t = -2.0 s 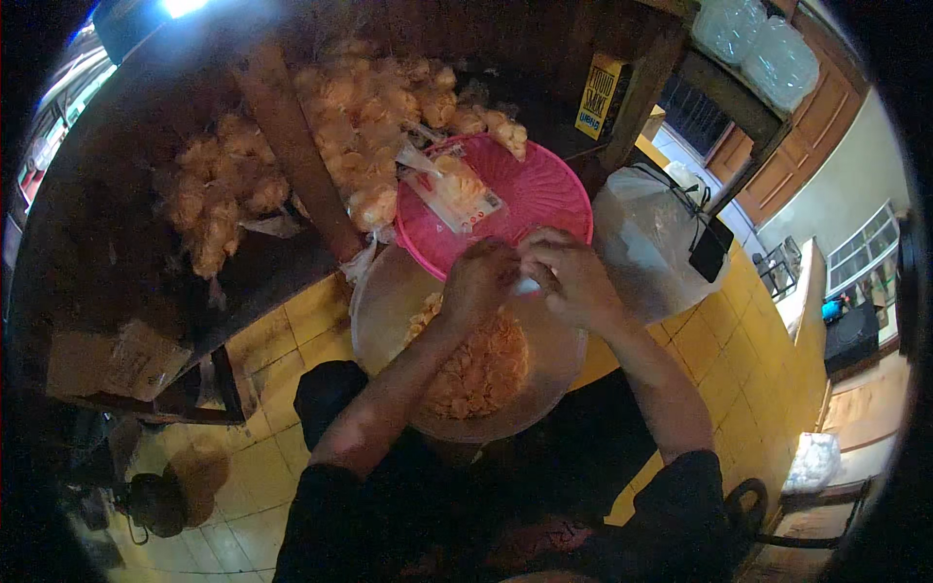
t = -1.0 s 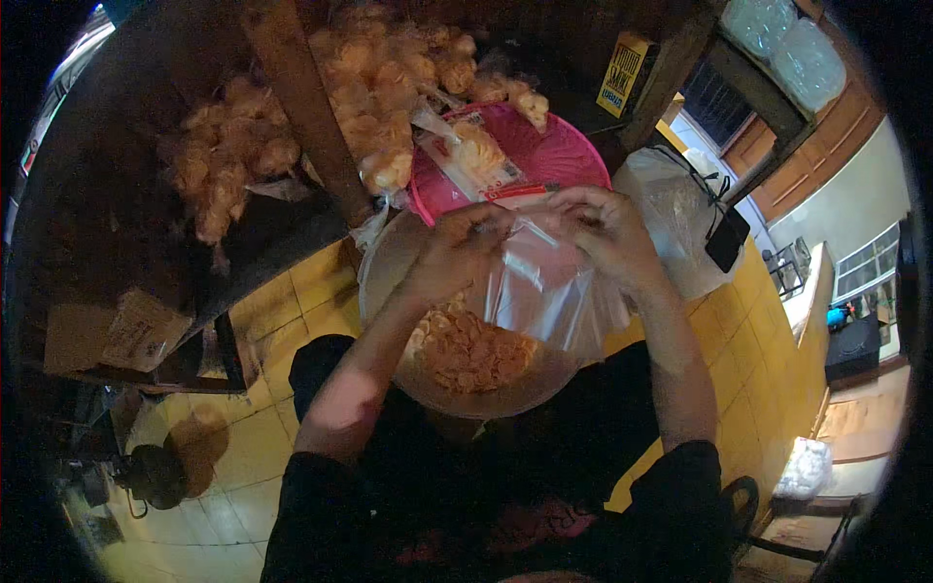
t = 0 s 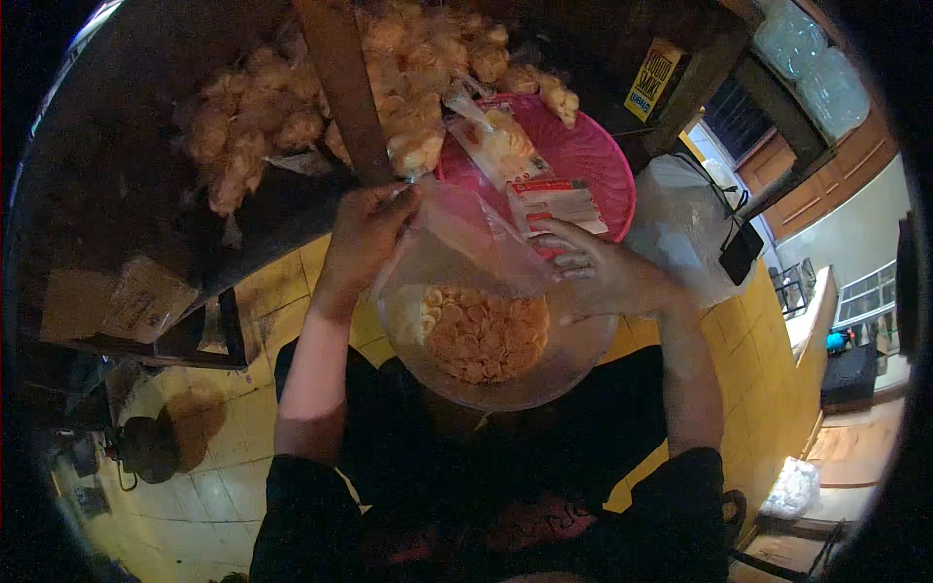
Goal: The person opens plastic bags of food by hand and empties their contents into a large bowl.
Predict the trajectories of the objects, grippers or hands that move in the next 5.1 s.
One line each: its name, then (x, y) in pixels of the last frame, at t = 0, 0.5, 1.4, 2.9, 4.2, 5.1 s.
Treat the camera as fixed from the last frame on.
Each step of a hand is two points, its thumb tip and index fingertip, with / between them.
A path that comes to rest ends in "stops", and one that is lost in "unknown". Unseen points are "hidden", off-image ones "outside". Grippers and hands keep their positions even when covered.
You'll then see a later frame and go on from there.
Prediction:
clear plastic bag: (464, 245) (475, 247) (512, 288) (487, 252) (462, 287) (454, 267)
left hand: (416, 191)/(423, 209) (406, 198)/(397, 191) (525, 287)/(509, 275) (462, 247)/(458, 236) (456, 266)/(468, 245) (434, 258)/(441, 243)
right hand: (560, 308)/(534, 235) (566, 243)/(565, 246) (506, 256)/(502, 260) (509, 294)/(513, 281) (497, 316)/(496, 293) (511, 361)/(504, 350)

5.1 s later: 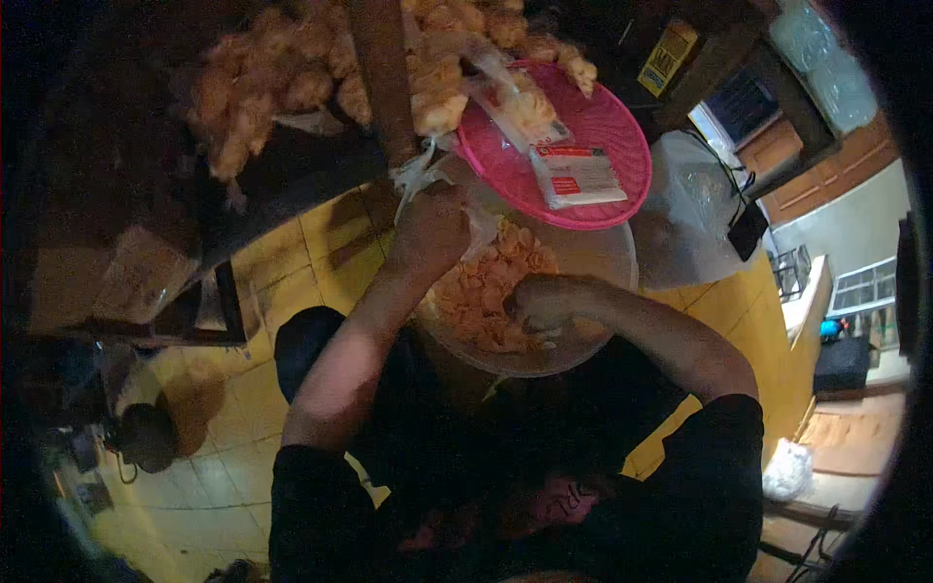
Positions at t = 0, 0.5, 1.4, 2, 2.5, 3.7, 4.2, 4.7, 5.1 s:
clear plastic bag: (477, 229) (520, 271) (511, 288) (466, 247) (498, 233) (507, 267) (523, 242) (529, 256) (531, 255)
left hand: (456, 219)/(463, 204) (527, 272)/(530, 223) (532, 278)/(542, 239) (455, 209)/(464, 202) (469, 210)/(477, 211) (520, 216)/(524, 204) (516, 199)/(527, 181) (554, 307)/(548, 249) (540, 263)/(536, 254)
right hand: (528, 327)/(520, 317) (524, 235)/(520, 241) (523, 283)/(502, 259) (487, 283)/(482, 275) (521, 342)/(511, 330) (539, 221)/(525, 198) (527, 228)/(522, 179) (560, 204)/(551, 163) (554, 193)/(554, 160)

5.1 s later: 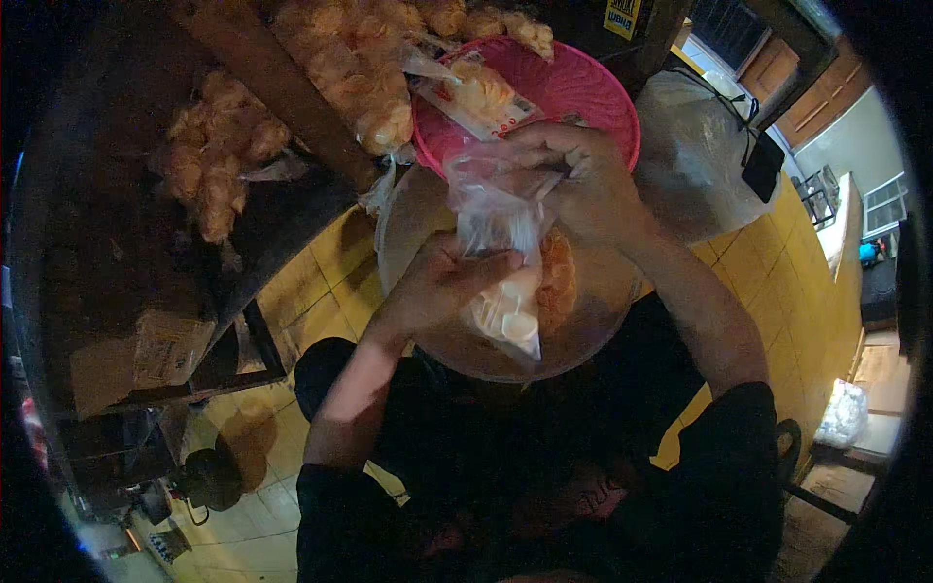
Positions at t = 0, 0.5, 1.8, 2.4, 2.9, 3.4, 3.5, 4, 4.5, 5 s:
clear plastic bag: (500, 259) (491, 251) (424, 218) (388, 187) (492, 244) (485, 238) (484, 238) (469, 246) (476, 237) (476, 232)
left hand: (512, 265)/(513, 252) (517, 274)/(515, 242) (423, 242)/(487, 228) (414, 185)/(437, 195) (484, 254)/(480, 263) (486, 231)/(475, 223) (484, 232)/(478, 220) (469, 228)/(465, 211) (488, 235)/(484, 215) (476, 238)/(471, 221)
right hand: (508, 187)/(497, 152) (511, 168)/(505, 106) (466, 322)/(418, 300) (519, 174)/(516, 177) (498, 249)/(486, 229) (489, 208)/(488, 194) (488, 210)/(477, 195) (491, 224)/(495, 214) (496, 211)/(482, 194) (497, 214)/(505, 185)

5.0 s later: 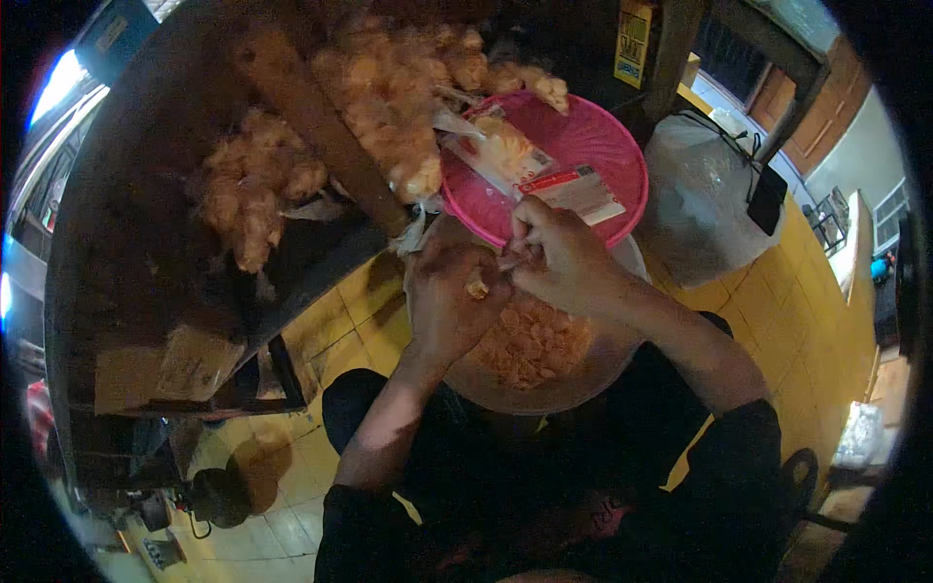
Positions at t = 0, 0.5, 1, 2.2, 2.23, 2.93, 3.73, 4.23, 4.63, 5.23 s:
clear plastic bag: (493, 280) (503, 281) (512, 297) (407, 366) (390, 341) hidden hidden hidden hidden hidden
red-labelled pack of plastic bags: (573, 195) (573, 195) (573, 195) (573, 195) (573, 195) (550, 214) (574, 224) (578, 215) (584, 211) (600, 215)
left hand: (493, 285)/(488, 270) (496, 279)/(486, 268) (501, 279)/(505, 259) (406, 333)/(404, 327) (375, 321)/(375, 318) (492, 224)/(514, 198) (554, 233)/(547, 203) (555, 246)/(566, 231) (564, 250)/(568, 242) (570, 236)/(566, 227)
right hand: (512, 263)/(519, 237) (517, 293)/(515, 271) (513, 258)/(514, 267) (519, 267)/(509, 259) (528, 261)/(516, 248) (566, 221)/(563, 209) (570, 255)/(559, 226) (588, 235)/(585, 218) (587, 247)/(580, 227) (593, 239)/(592, 224)

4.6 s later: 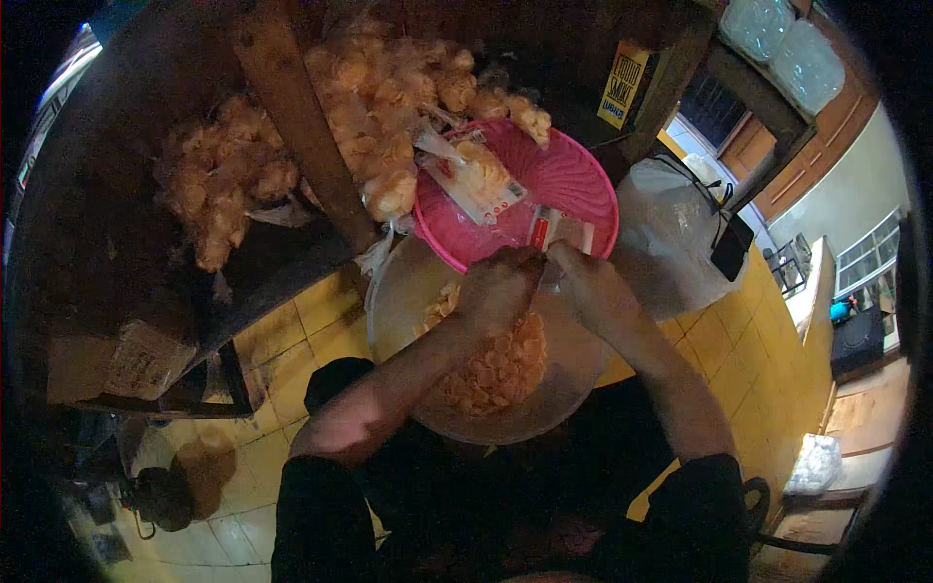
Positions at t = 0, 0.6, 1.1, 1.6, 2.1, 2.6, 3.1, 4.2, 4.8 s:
clear plastic bag: hidden hidden (572, 269) (519, 276) (452, 274) (481, 301) (418, 285) (439, 282) (478, 338)
handful of round crackers: hidden hidden hidden hidden hidden hidden hidden (519, 393) (502, 313)
left hand: (534, 280)/(539, 272) (542, 267)/(538, 258) (504, 249)/(508, 227) (453, 246)/(462, 236) (361, 227)/(340, 213) (482, 307)/(480, 297) (391, 281)/(392, 263) (422, 294)/(446, 258) (457, 322)/(464, 272)
right hand: (558, 280)/(553, 259) (565, 273)/(566, 258) (618, 224)/(613, 222) (589, 249)/(573, 222) (573, 266)/(568, 267) (486, 270)/(500, 233) (483, 320)/(479, 279) (507, 398)/(502, 388) (483, 323)/(477, 316)

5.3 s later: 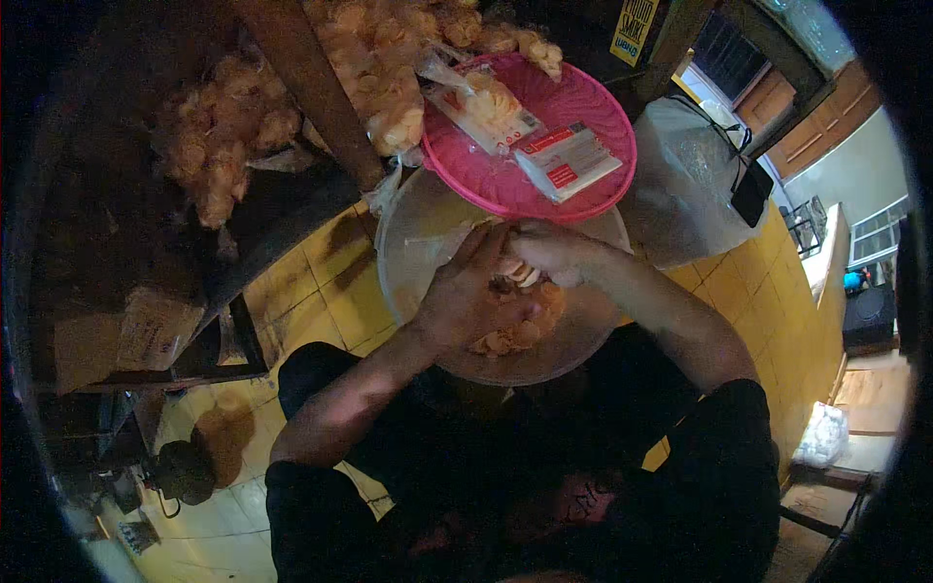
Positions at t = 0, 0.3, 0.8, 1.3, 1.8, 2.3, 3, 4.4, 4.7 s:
clear plastic bag: (488, 277) (489, 275) (503, 298) (507, 305) (456, 230) (463, 235) (508, 281) (517, 266) (510, 256)
handful of round crackers: (518, 270) (506, 243) hidden hidden hidden hidden hidden hidden hidden
left hand: (531, 301)/(510, 222) (501, 271)/(489, 226) (509, 284)/(503, 236) (505, 277)/(500, 234) (431, 221)/(427, 221) (442, 215)/(437, 209) (485, 247)/(496, 216) (528, 268)/(527, 277) (527, 258)/(526, 259)
right hand: (491, 247)/(483, 256) (495, 225)/(487, 240) (479, 277)/(460, 285) (503, 277)/(506, 278) (493, 333)/(476, 310) (510, 351)/(494, 337) (504, 265)/(491, 225) (553, 144)/(547, 131) (486, 212)/(486, 182)

